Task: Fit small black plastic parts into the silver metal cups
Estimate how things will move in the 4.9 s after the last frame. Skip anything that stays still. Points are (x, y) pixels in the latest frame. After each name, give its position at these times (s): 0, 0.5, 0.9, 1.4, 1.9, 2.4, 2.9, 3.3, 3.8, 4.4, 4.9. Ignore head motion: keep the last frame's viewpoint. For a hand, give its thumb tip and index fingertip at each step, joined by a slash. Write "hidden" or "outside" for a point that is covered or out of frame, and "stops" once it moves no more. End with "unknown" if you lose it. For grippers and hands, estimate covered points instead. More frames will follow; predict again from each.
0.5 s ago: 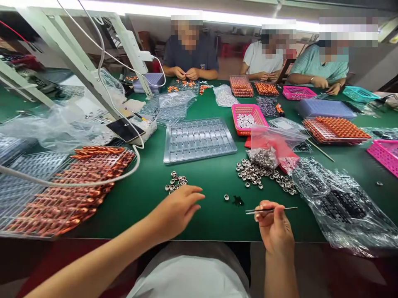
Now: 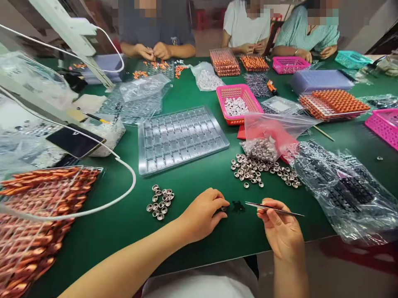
metal tweezers: (274, 209) (278, 212) (277, 217) (274, 219) (272, 218) (272, 221) (272, 224) (271, 224) stops
right hand: (268, 209)/(267, 204) (264, 209)/(262, 205) (263, 211)/(262, 210) (259, 216)/(258, 213) (257, 214)/(257, 212) (257, 219)/(257, 215) (256, 223)/(256, 216) (255, 222)/(254, 215) stops

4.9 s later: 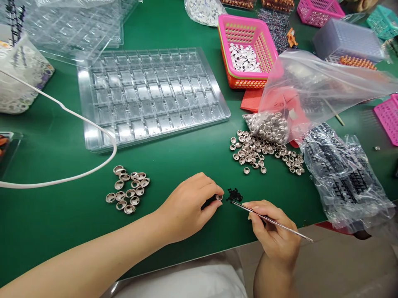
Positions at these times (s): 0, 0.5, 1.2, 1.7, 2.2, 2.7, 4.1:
metal tweezers: (272, 221) (271, 221) (270, 226) (261, 223) (260, 224) (259, 225) (295, 275)
silver metal cup: (219, 197) (219, 197) (219, 198) (219, 198) (219, 198) (219, 197) (228, 210)
left hand: (218, 200)/(224, 199) (218, 201)/(224, 199) (218, 200)/(224, 198) (218, 200)/(225, 199) (217, 199)/(225, 199) (217, 199)/(225, 198) (227, 216)/(235, 210)
right hand: (252, 216)/(254, 211) (251, 215)/(253, 212) (246, 216)/(248, 213) (240, 213)/(241, 211) (239, 214)/(241, 211) (238, 214)/(238, 211) (265, 238)/(261, 235)

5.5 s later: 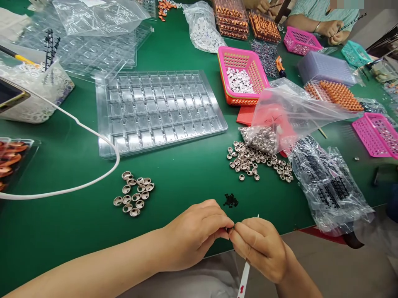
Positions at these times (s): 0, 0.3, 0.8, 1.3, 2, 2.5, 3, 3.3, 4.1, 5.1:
metal tweezers: (248, 261) (249, 264) (249, 267) (250, 268) (241, 259) (253, 251) (248, 252) (243, 255) (246, 259) (242, 249)
silver metal cup: (229, 229) (229, 231) (231, 235) (231, 234) (228, 227) (229, 220) (229, 222) (229, 226) (230, 231) (228, 223)
left hand: (229, 233)/(240, 230) (230, 234)/(238, 230) (230, 239)/(241, 236) (230, 238)/(241, 236) (228, 231)/(235, 228) (230, 225)/(233, 221) (230, 227)/(234, 222) (230, 229)/(237, 226) (231, 233)/(238, 230) (230, 228)/(235, 224)
right hand: (241, 246)/(226, 235) (246, 247)/(228, 236) (248, 252)/(228, 241) (248, 254)/(226, 243) (239, 240)/(225, 237) (239, 226)/(238, 222) (240, 231)/(232, 227) (240, 239)/(229, 231) (245, 246)/(226, 237) (238, 234)/(230, 231)

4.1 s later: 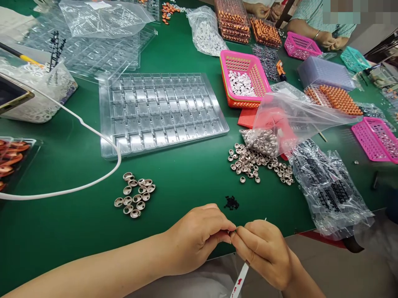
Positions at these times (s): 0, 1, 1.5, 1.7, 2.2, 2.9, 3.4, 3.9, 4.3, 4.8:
metal tweezers: (247, 262) (243, 253) (294, 225) (288, 215) (284, 209) (294, 214) (293, 213) (271, 215) (274, 215) (271, 216)
silver metal cup: (231, 233) (229, 225) (229, 218) (228, 216) (187, 194) (181, 197) (176, 199) stops
silver metal cup: (243, 180) (243, 180) (243, 180) (243, 180) (243, 180) (243, 178) (233, 188) (219, 201) (223, 200) (224, 201)
left hand: (232, 236)/(240, 233) (231, 231)/(236, 227) (231, 225)/(232, 219) (230, 224)/(231, 218) (188, 195)/(192, 194) (244, 182)/(244, 178) (241, 185)/(242, 186) (223, 197)/(223, 199) (222, 202)/(226, 197) (223, 204)/(228, 200)
right hand: (246, 249)/(228, 240) (239, 237)/(232, 234) (295, 217)/(274, 210) (304, 213)/(277, 201) (287, 206)/(273, 202) (283, 206)/(278, 200) (276, 205)/(277, 202) (254, 211)/(254, 205) (255, 212)/(257, 208) (252, 212)/(253, 209)

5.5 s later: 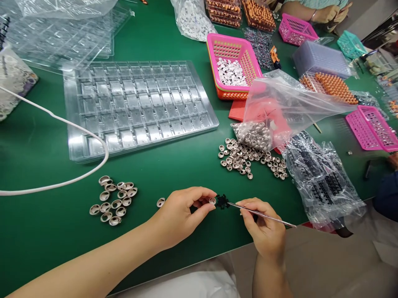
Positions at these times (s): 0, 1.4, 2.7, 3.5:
metal tweezers: (262, 215) (253, 227) hidden (235, 253)
silver metal cup: (212, 200) (214, 204) (216, 209) (218, 222)
left hand: (213, 204)/(217, 200) (214, 211)/(219, 204) (217, 214)/(221, 208) (220, 227)/(226, 223)
right hand: (243, 211)/(244, 209) (233, 219)/(234, 217) unknown

